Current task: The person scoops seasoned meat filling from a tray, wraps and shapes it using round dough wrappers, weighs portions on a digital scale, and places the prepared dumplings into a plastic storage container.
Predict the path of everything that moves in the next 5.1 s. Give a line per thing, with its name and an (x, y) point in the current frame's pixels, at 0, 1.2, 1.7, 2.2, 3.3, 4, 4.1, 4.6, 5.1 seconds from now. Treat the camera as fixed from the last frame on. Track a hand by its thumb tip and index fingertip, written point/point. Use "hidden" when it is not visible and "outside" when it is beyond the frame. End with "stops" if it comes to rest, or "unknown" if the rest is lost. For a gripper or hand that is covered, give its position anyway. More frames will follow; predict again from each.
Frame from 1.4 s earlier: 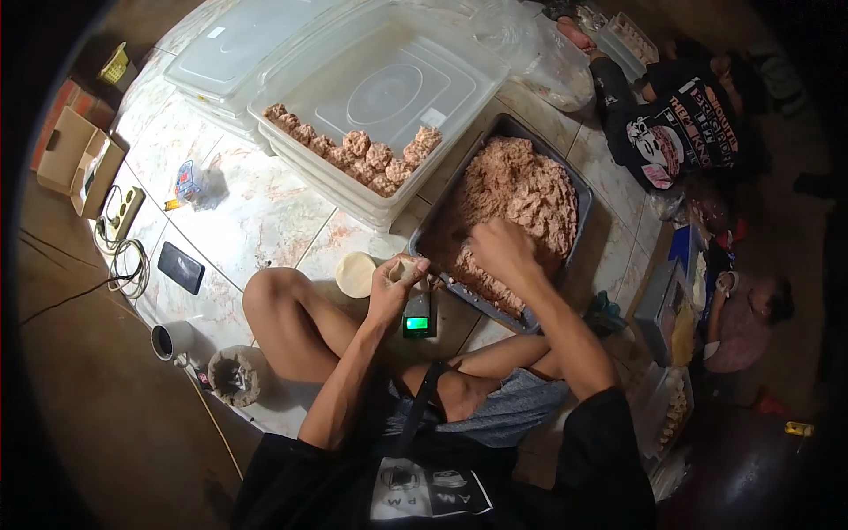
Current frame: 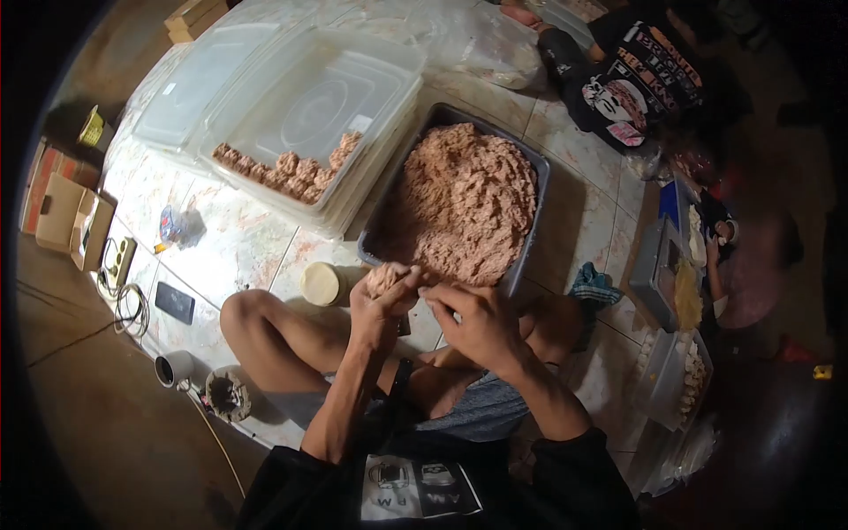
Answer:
blue-handled metal fork: (437, 303) (407, 258) (416, 278) (425, 300) (457, 305) (481, 312) (477, 321) (459, 322) (470, 319)
meat dumpling in round wrapper: (387, 280) (322, 285) (339, 289) (364, 278) (393, 292) (398, 294) (389, 283) (407, 309) (404, 291)
left hand: (413, 279)/(405, 269) (288, 277)/(326, 263) (308, 276)/(339, 264) (320, 261)/(370, 258) (410, 304)/(402, 277) (447, 311)/(418, 286) (439, 307)/(408, 276) (440, 311)/(421, 298) (451, 311)/(425, 292)
right hand: (433, 301)/(430, 291) (413, 261)/(416, 259) (408, 224)/(410, 226) (430, 310)/(434, 308) (470, 301)/(462, 294) (467, 331)/(467, 320) (470, 333)/(467, 322) (459, 332)/(459, 333) (467, 330)/(471, 328)

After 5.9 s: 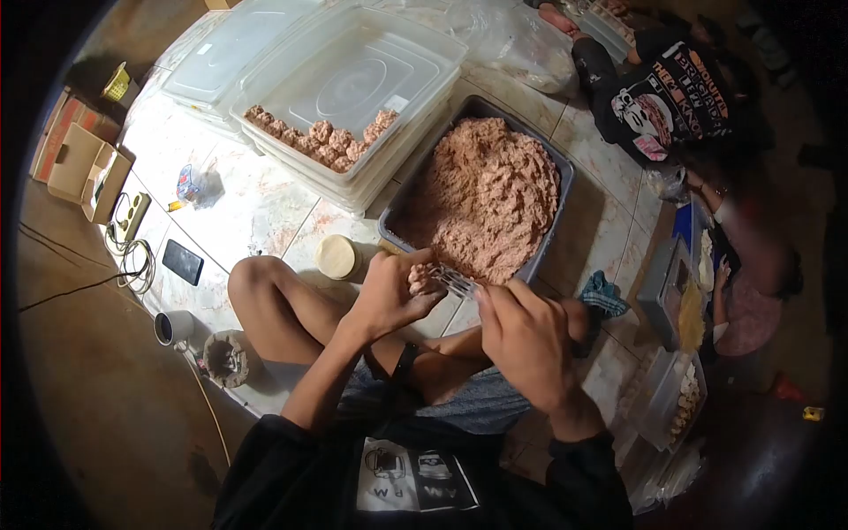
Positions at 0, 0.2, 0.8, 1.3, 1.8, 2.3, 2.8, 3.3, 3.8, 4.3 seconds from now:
blue-handled metal fork: (474, 290) (464, 300) (462, 294) (475, 295) (498, 300) (515, 288) (494, 232) (472, 249) (458, 238) (505, 280)
meat dumpling in round wrapper: (423, 278) (432, 280) (429, 282) (428, 284) (407, 290) (301, 272) (364, 267) (382, 272) (398, 277) (393, 281)
left hand: (437, 298)/(434, 279) (431, 291)/(426, 268) (434, 290)/(431, 270) (451, 297)/(446, 268) (454, 308)/(431, 287) (353, 250)/(332, 265) (388, 266)/(377, 261) (397, 294)/(401, 260) (390, 299)/(395, 265) (337, 261)/(338, 250)
right hand: (479, 298)/(490, 302) (468, 306)/(484, 317) (466, 298)/(475, 302) (489, 301)/(489, 306) (503, 299)/(511, 310) (512, 289)/(517, 298) (475, 237)/(482, 241) (453, 250)/(461, 255) (457, 234)/(465, 242) (504, 278)/(511, 279)

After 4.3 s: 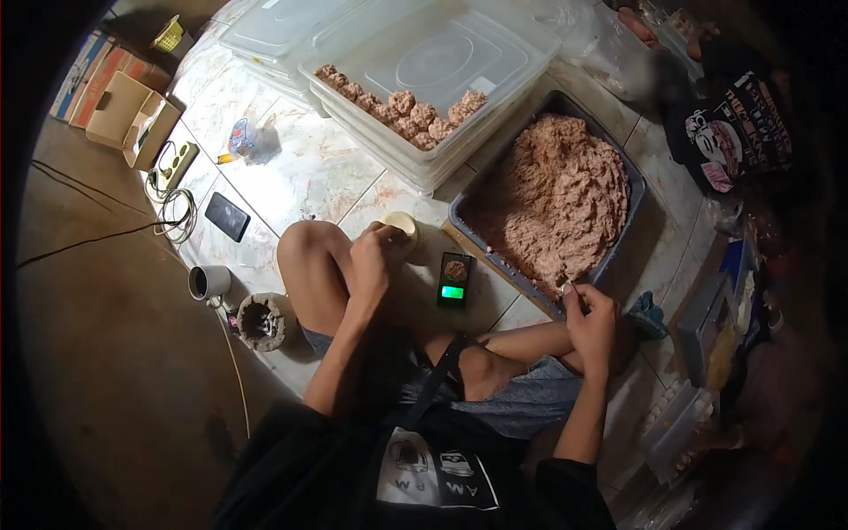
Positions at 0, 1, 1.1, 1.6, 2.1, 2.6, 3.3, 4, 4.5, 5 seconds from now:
blue-handled metal fork: (568, 290) (511, 316) (496, 308) (494, 305) (554, 277) (585, 292) (556, 312) (530, 348) (555, 321) (560, 335)
meat dumpling in round wrapper: (396, 229) (471, 268) (479, 270) (485, 279) (481, 276) (490, 267) (489, 283) (502, 317) (508, 284) (492, 285)
left hand: (399, 240)/(401, 228) (438, 231)/(487, 250) (439, 236)/(494, 260) (442, 238)/(496, 269) (470, 236)/(492, 234) (511, 277)/(503, 260) (525, 306)/(516, 277) (519, 331)/(519, 305) (535, 329)/(515, 293) (533, 309)/(519, 282)
right hand: (568, 288)/(574, 290) (527, 327)/(534, 328) (505, 309)/(511, 310) (506, 311)/(515, 314) (535, 280)/(543, 274) (586, 291)/(578, 287) (559, 333)/(554, 327) (533, 346)/(530, 342) (568, 336)/(565, 344) (575, 339)/(577, 346)

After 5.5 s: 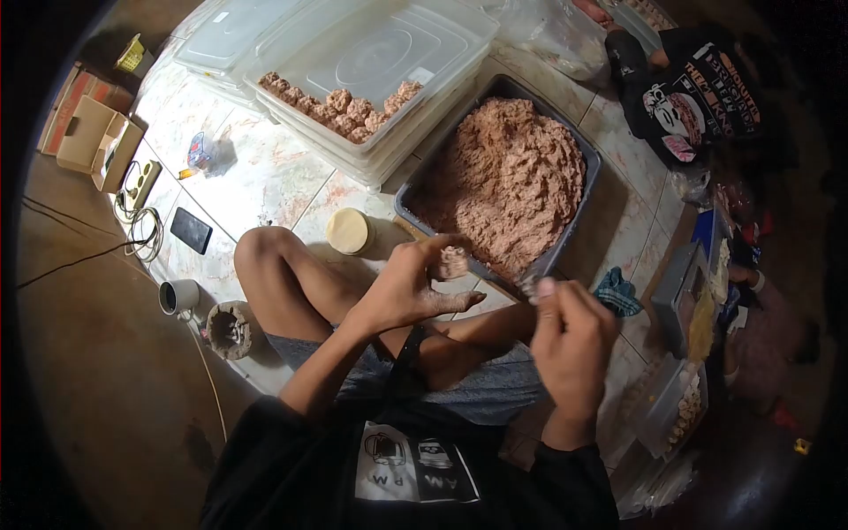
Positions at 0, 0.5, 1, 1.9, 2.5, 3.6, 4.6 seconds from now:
blue-handled metal fork: (537, 290) (491, 292) (486, 292) (511, 231) stops
meat dumpling in round wrapper: (449, 262) (452, 263) (457, 280) (336, 267) (310, 270) (416, 259) (410, 261)
left hand: (466, 290)/(455, 270) (463, 290)/(451, 273) (457, 288)/(453, 268) (369, 252)/(341, 266) (348, 242)/(322, 256) (338, 197)/(344, 200) (342, 201)/(339, 205)
right hand: (543, 287)/(545, 302) (494, 299)/(503, 306) (496, 296)/(507, 307) (402, 272)/(394, 260) (351, 85)/(377, 88) (419, 275)/(417, 262) (419, 289)/(408, 260)

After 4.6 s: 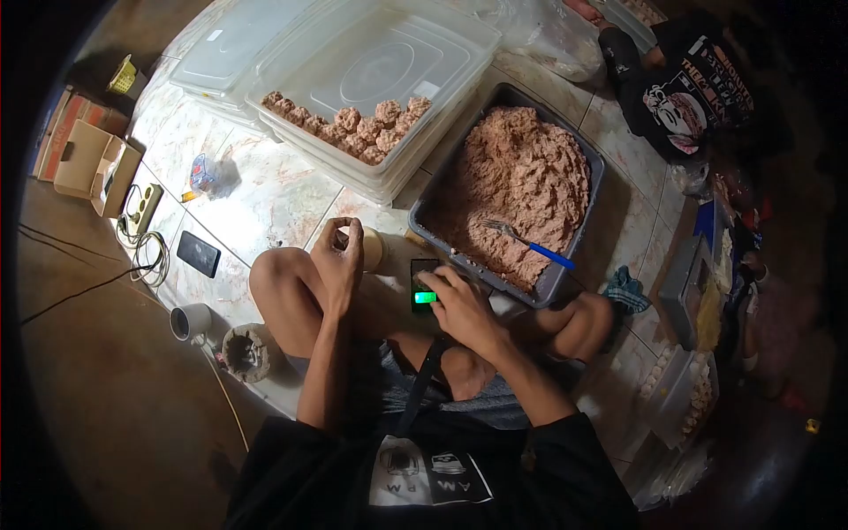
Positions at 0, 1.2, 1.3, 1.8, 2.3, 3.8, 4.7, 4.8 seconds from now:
blue-handled metal fork: (530, 245) (530, 245) (530, 245) (520, 250) (512, 237) (526, 274) (499, 278) (490, 278)
meat dumpling in round wrapper: (425, 276) (403, 110) (401, 95) stops
meat dumpling in round wrapper: hidden (367, 242) (364, 243) (338, 243) (427, 280) (467, 245) (443, 246) (458, 250)
left hand: (356, 221)/(352, 225) (386, 250)/(374, 246) (384, 247)/(372, 245) (315, 221)/(329, 213) (421, 255)/(433, 257) (494, 235)/(489, 232) (404, 215)/(459, 224) (418, 217)/(473, 227)
right hand: (437, 304)/(425, 276) (356, 87)/(379, 85) (377, 92)/(388, 70) (525, 262)/(534, 260) (523, 245)/(522, 246) (532, 282)/(534, 275) (501, 284)/(506, 280) (493, 285)/(496, 282)

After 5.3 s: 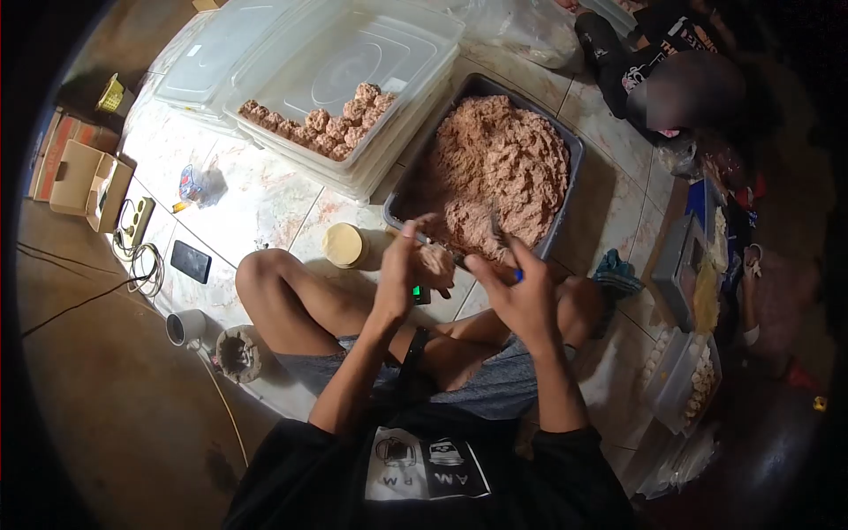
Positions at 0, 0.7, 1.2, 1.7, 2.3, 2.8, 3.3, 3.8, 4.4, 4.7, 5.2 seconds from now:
blue-handled metal fork: (507, 249) (460, 313) (513, 259) (481, 322) (507, 308) (516, 296) (515, 294) (525, 307) (484, 339) (527, 307) (547, 266)
meat dumpling in round wrapper: (433, 260) (398, 320) (447, 269) (462, 267) (469, 292) (437, 262) (454, 273) (422, 262) (439, 273) (422, 258) (428, 248)
left hand: (404, 225)/(438, 221) (359, 268)/(401, 299) (486, 273)/(465, 254) (477, 274)/(457, 253) (469, 312)/(469, 258) (493, 288)/(468, 251) (474, 290)/(459, 269) (472, 281)/(442, 253) (492, 292)/(456, 277) (467, 265)/(434, 260) (453, 257)/(438, 249)
right hand: (474, 259)/(483, 247) (457, 318)/(443, 320) (498, 246)/(503, 217) (486, 296)/(479, 282) (499, 304)/(492, 292) (517, 307)/(516, 301) (518, 305)/(514, 297) (518, 311)/(518, 304) (471, 324)/(474, 325) (532, 305)/(534, 309) (547, 257)/(544, 259)

